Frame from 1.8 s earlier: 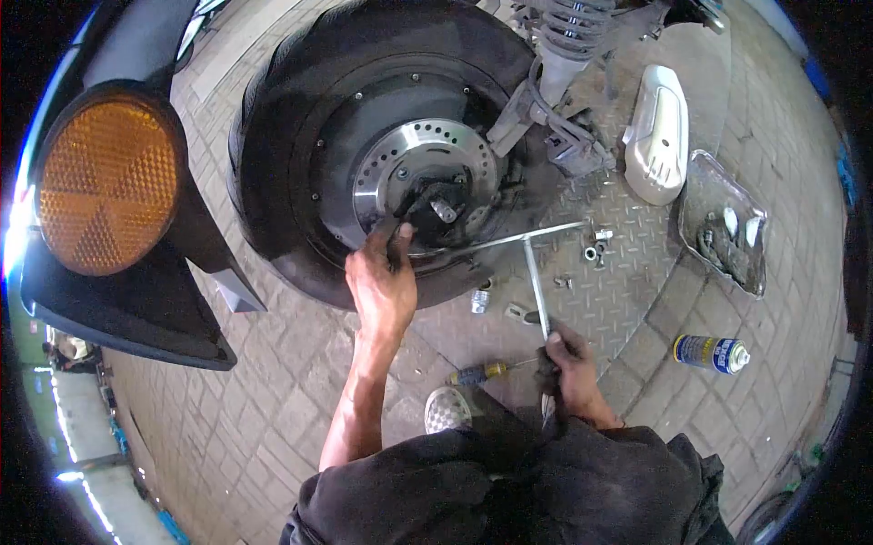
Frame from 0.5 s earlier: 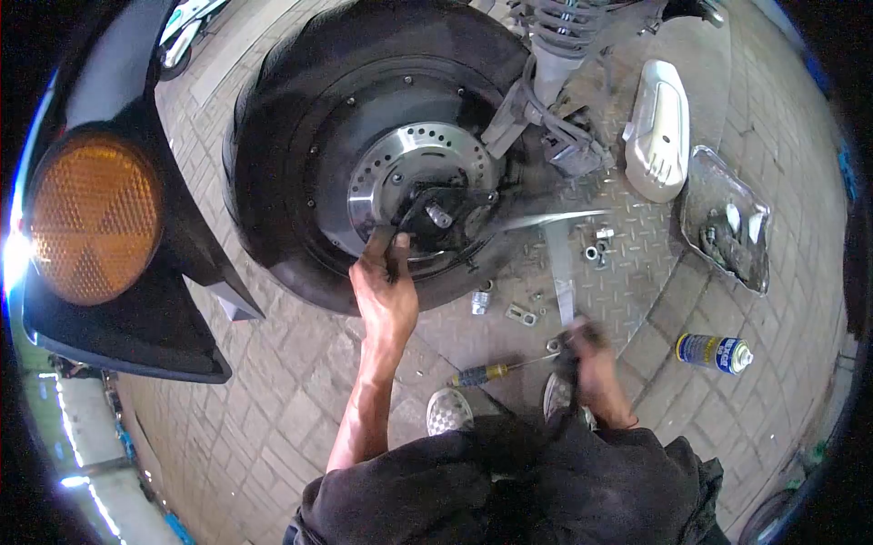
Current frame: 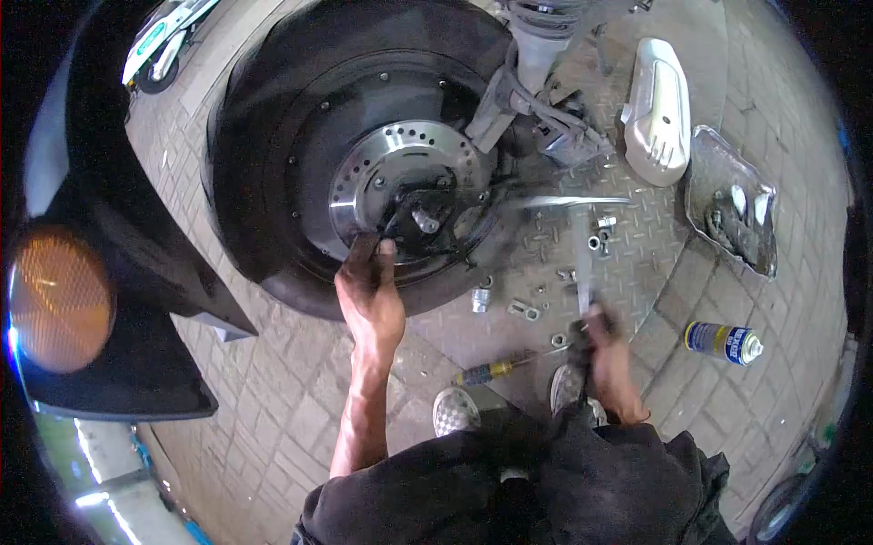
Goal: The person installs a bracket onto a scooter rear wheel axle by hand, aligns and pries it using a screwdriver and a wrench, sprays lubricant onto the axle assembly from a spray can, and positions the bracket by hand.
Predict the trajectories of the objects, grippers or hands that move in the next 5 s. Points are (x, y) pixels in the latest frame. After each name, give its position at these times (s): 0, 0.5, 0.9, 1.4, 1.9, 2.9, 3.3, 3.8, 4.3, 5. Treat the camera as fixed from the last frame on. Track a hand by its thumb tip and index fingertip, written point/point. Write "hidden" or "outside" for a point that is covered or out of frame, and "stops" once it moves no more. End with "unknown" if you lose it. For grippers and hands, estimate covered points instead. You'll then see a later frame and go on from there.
metal T-handle wrench: (582, 248) (594, 251) (541, 275) (520, 284) (524, 277) (536, 273) (573, 263) (631, 333) (538, 374) (538, 374)
blue and yellow spray can: (723, 342) (723, 342) (723, 342) (723, 342) (723, 342) (723, 342) (723, 342) (723, 342) (736, 294) (669, 311)
left hand: (386, 241)/(384, 235) (383, 239)/(383, 232) (381, 237)/(380, 224) (383, 235)/(381, 221) (386, 240)/(385, 229) (379, 236)/(377, 218) (377, 236)/(375, 218) (396, 256)/(393, 254) (432, 256)/(408, 247) (403, 254)/(395, 247)
right hand: (598, 302)/(584, 295) (579, 315)/(568, 309) (559, 331)/(550, 327) (554, 333)/(549, 321) (544, 335)/(541, 331) (563, 322)/(558, 315) (568, 319)/(560, 308) (630, 367)/(635, 352) (718, 278)/(748, 266) (672, 314)/(671, 258)

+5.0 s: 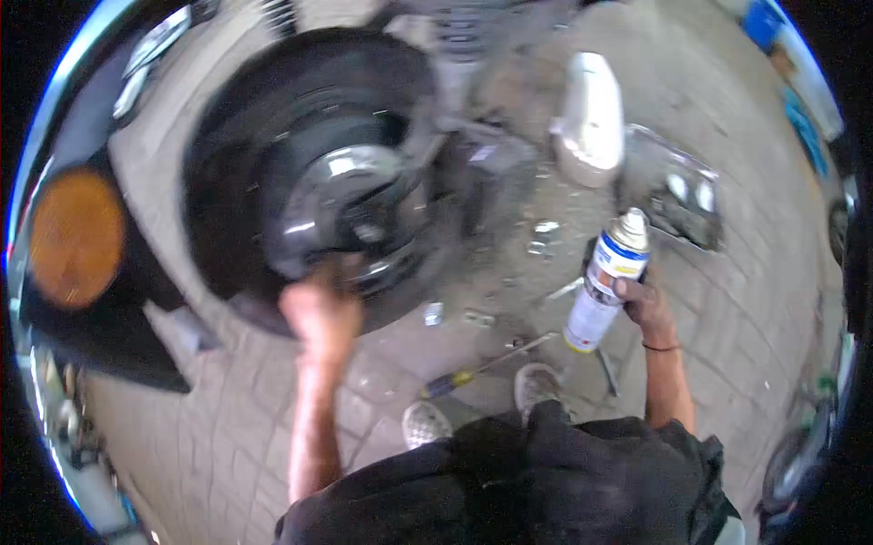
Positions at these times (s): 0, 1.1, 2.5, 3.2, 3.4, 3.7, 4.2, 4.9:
blue and yellow spray can: (607, 283) (432, 261) (443, 204) (446, 201) (445, 202) (542, 241) (606, 242) (623, 231)
black metal axle bracket: (371, 225) hidden (347, 248) (347, 248) (347, 248) (347, 248) (356, 244) (370, 239)
left hand: (353, 265)/(346, 261) (359, 276)/(332, 251) (292, 300)/(295, 297) (250, 330)/(252, 326) (245, 332)/(249, 327) (304, 307)/(308, 307) (332, 271)/(325, 263) (330, 251)/(321, 252)
right hand: (612, 288)/(605, 241) (422, 282)/(361, 198) (445, 245)/(413, 204) (436, 239)/(410, 201) (428, 233)/(412, 215) (498, 247)/(495, 178) (613, 199)/(631, 160) (412, 209)/(424, 197)

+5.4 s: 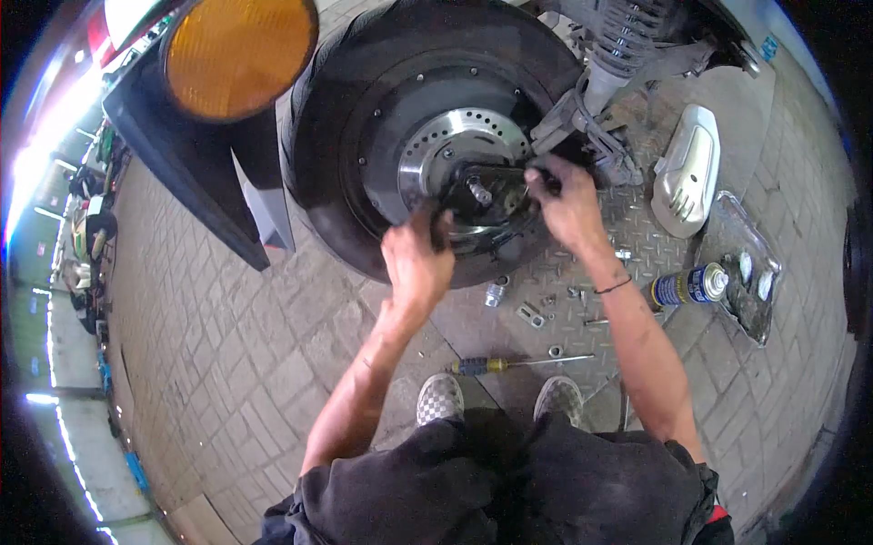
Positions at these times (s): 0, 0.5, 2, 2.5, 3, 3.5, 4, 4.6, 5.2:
left hand: (444, 210)/(435, 204) (444, 205)/(436, 204) (443, 197)/(436, 202) (453, 213)/(443, 215) (448, 210)/(440, 213) (446, 209)/(442, 212) (433, 203)/(418, 187) (454, 198)/(447, 182) (441, 194)/(440, 179)
right hand: (528, 170)/(533, 164) (522, 178)/(530, 179) (520, 190)/(526, 177) (518, 165)/(529, 152) (522, 167)/(533, 162) (524, 172)/(531, 161) (515, 192)/(513, 172) (517, 180)/(512, 166) (511, 190)/(515, 173)

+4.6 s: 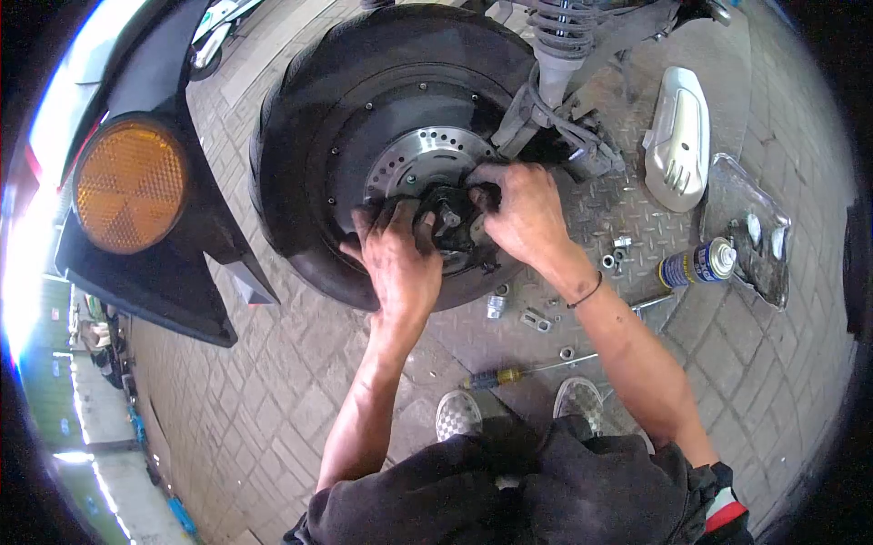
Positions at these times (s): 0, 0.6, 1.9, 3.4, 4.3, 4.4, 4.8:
black metal axle bracket: (452, 218) (450, 218) (445, 221) (430, 213) (427, 208) (424, 211) (430, 217)
left hand: (424, 226)/(415, 209) (411, 223)/(407, 208) (408, 215)/(408, 209) (396, 223)/(398, 204) (390, 217)/(380, 203) (398, 219)/(389, 204) (394, 221)/(387, 211)
right hand: (487, 193)/(479, 179) (483, 205)/(484, 186) (480, 200)/(478, 184) (474, 211)/(479, 195) (470, 222)/(481, 202) (468, 219)/(476, 199) (472, 228)/(480, 213)

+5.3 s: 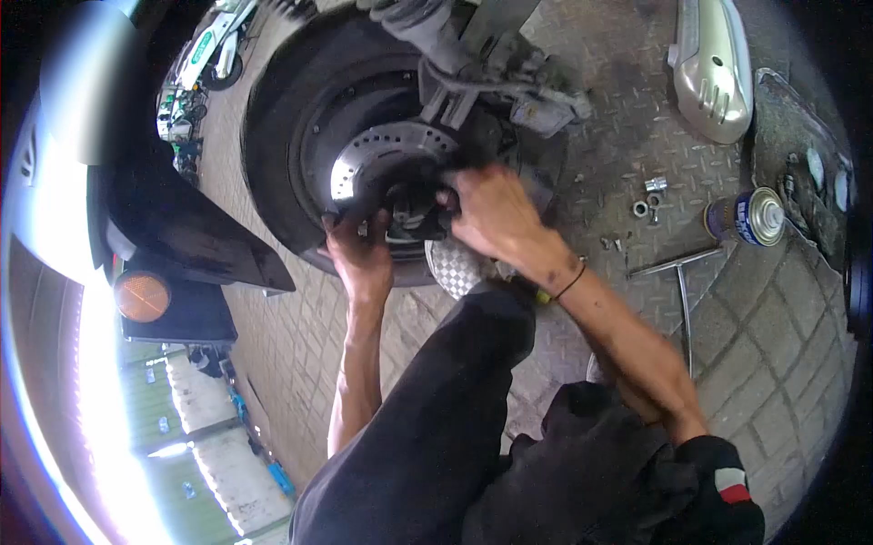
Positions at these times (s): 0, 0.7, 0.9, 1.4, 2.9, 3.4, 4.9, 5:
metal T-handle wrench: (685, 302) (685, 302) (685, 302) (684, 299) (663, 293) (629, 288) stops
left hand: (384, 214)/(374, 201) (372, 203)/(346, 189) (380, 206)/(353, 194) (370, 221)/(340, 189) (391, 224)/(368, 202) (377, 219)/(368, 204) (304, 231)/(296, 218) (283, 229)/(267, 211)
right hand: (455, 205)/(460, 186) (435, 190)/(474, 133) (535, 238)/(569, 189) (686, 345)/(701, 332) (677, 333)/(685, 322) (453, 195)/(446, 171) (384, 226)/(372, 219) (414, 174)/(390, 161)

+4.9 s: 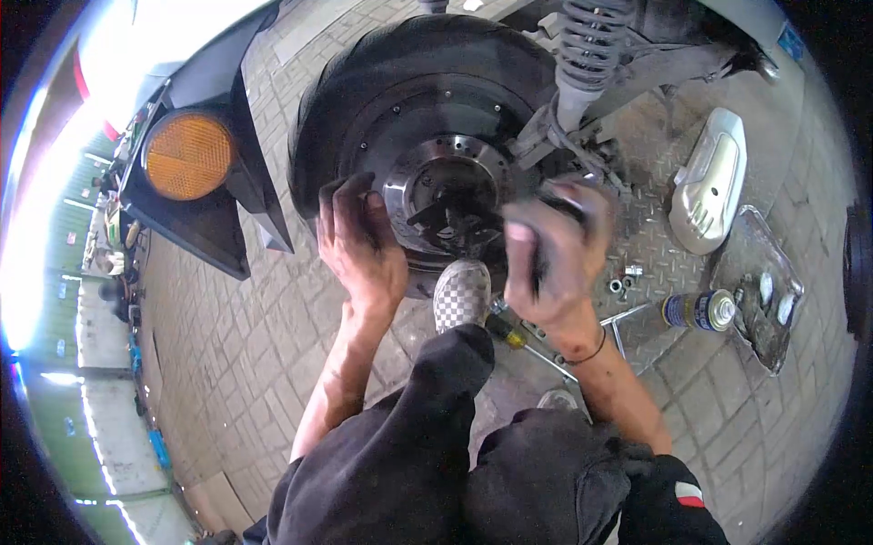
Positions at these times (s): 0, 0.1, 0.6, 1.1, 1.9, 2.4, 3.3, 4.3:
metal T-handle wrench: (618, 341) (618, 341) (618, 341) (618, 341) (611, 325) (560, 310) (551, 262) (613, 315)
left hand: (374, 196)/(370, 180) (374, 184)/(367, 156) (396, 146)/(352, 123) (398, 146)/(360, 133) (423, 216)/(397, 197) (422, 216)/(395, 195) (417, 207)/(356, 181) (411, 228)/(407, 201)
right hand: (509, 224)/(515, 214) (488, 193)/(483, 172) (479, 199)/(467, 184) (480, 200)/(468, 184) (608, 374)/(613, 360) (554, 337)/(555, 331) (570, 328)/(573, 303) (494, 231)/(505, 218)

